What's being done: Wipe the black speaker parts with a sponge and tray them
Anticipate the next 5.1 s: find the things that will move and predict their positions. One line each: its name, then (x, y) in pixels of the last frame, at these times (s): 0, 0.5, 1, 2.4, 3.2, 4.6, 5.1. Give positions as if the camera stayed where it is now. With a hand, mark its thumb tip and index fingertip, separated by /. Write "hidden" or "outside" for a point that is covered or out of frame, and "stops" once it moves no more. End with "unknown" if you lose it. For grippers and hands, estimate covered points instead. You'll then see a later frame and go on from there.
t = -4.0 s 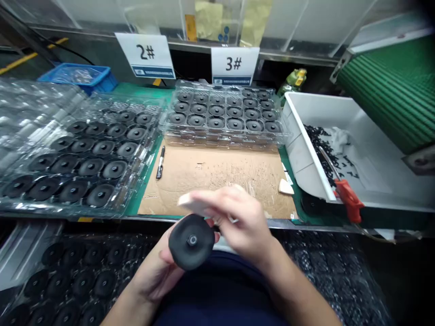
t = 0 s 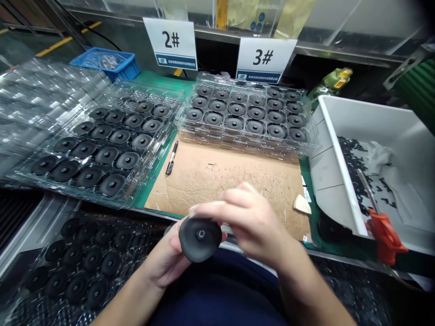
black oval speaker part: (200, 236) (200, 223) hidden (202, 230) (218, 241) (126, 100) (127, 103)
white wedge sponge: (195, 212) (241, 195) (180, 231) (231, 192) stops
left hand: (191, 235)/(211, 220) (184, 229)/(206, 201) unknown
right hand: (220, 220)/(193, 218) (238, 204)/(232, 187) (198, 241)/(180, 220) (220, 237)/(212, 221) (231, 253)/(226, 241) unknown

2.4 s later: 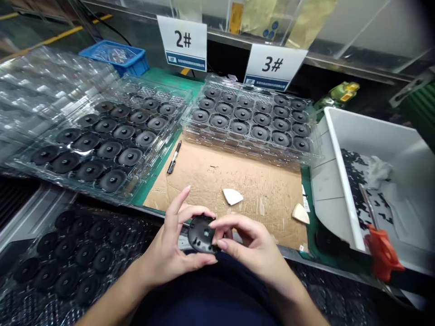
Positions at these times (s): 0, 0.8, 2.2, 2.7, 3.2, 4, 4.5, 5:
black oval speaker part: (203, 235) (217, 247) (134, 96) stops
black oval speaker part: hidden hidden hidden hidden outside outside (263, 234) (218, 218)
left hand: (213, 259)/(187, 190) (224, 280)/(213, 194) (138, 75)/(126, 88) unknown
right hand: (221, 245)/(215, 228) (232, 262)/(228, 250) unknown

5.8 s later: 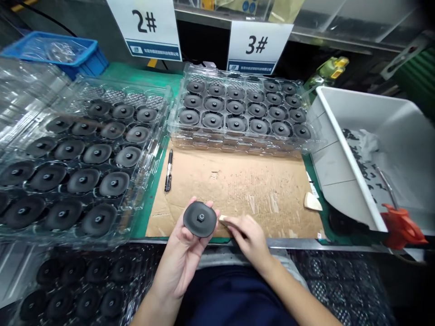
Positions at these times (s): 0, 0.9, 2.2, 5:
white wedge sponge: (224, 220) (246, 216) (248, 206) (248, 206)
black oval speaker part: (200, 219) (242, 235) (343, 222) (346, 222)
left hand: (187, 224)/(195, 202) (228, 237)/(231, 209) (278, 224)/(274, 224) (204, 200)/(203, 196)
right hand: (234, 222)/(226, 215) (252, 216)/(246, 205) (333, 219)/(351, 219) outside

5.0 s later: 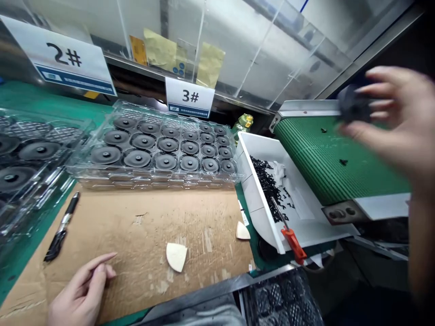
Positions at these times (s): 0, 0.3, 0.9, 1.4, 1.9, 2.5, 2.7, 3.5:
white wedge sponge: (177, 256) (177, 256) (177, 256) (175, 257) (170, 260) (99, 301) (113, 269) outside
black oval speaker part: (355, 108) (183, 288) outside (119, 322) (113, 293) (133, 285) (117, 318) hidden
left hand: (109, 266)/(111, 258) (152, 281)/(160, 274) (129, 317)/outside (88, 325)/(128, 288) (80, 312)/(110, 267) (116, 325)/(133, 281) outside/(143, 275) unknown
right hand: (315, 153)/(316, 126) (191, 313)/(181, 259) outside/(123, 321) (168, 288)/(167, 259) (165, 268)/(158, 256) outside/(99, 308) outside/(109, 309) (171, 319)/(144, 321)

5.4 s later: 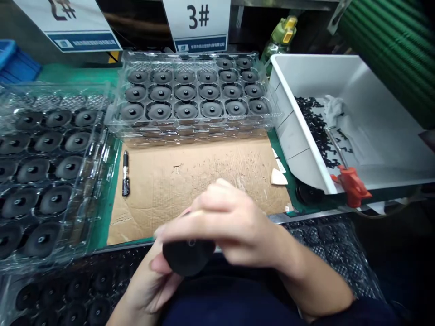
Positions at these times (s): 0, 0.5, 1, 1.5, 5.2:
white wedge sponge: (160, 233) (234, 193) (180, 213) (203, 201) (190, 232)
black oval speaker part: hidden (195, 239) (183, 237) (183, 221) (180, 254)
right hand: (196, 243)/(163, 240) (237, 203)/(228, 185) (198, 246)/(175, 223) (222, 213)/(211, 192) (195, 234)/(168, 235)

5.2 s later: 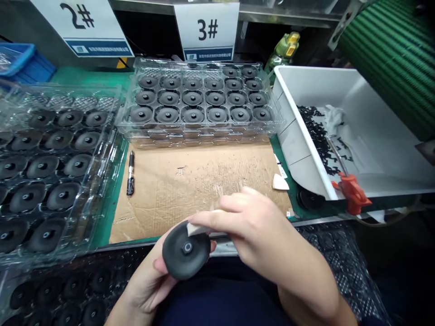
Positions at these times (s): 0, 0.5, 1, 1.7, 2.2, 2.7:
white wedge sponge: (197, 228) (167, 242) (202, 197) (149, 235) (194, 221) (154, 227)
black oval speaker part: (186, 250) (175, 236) (165, 223) (169, 223) (181, 235) (185, 250)
right hand: (202, 230)/(176, 230) (185, 260)/(149, 260) (212, 201)/(197, 193) (174, 257)/(153, 239) (202, 238)/(181, 225) (197, 228)/(172, 216)

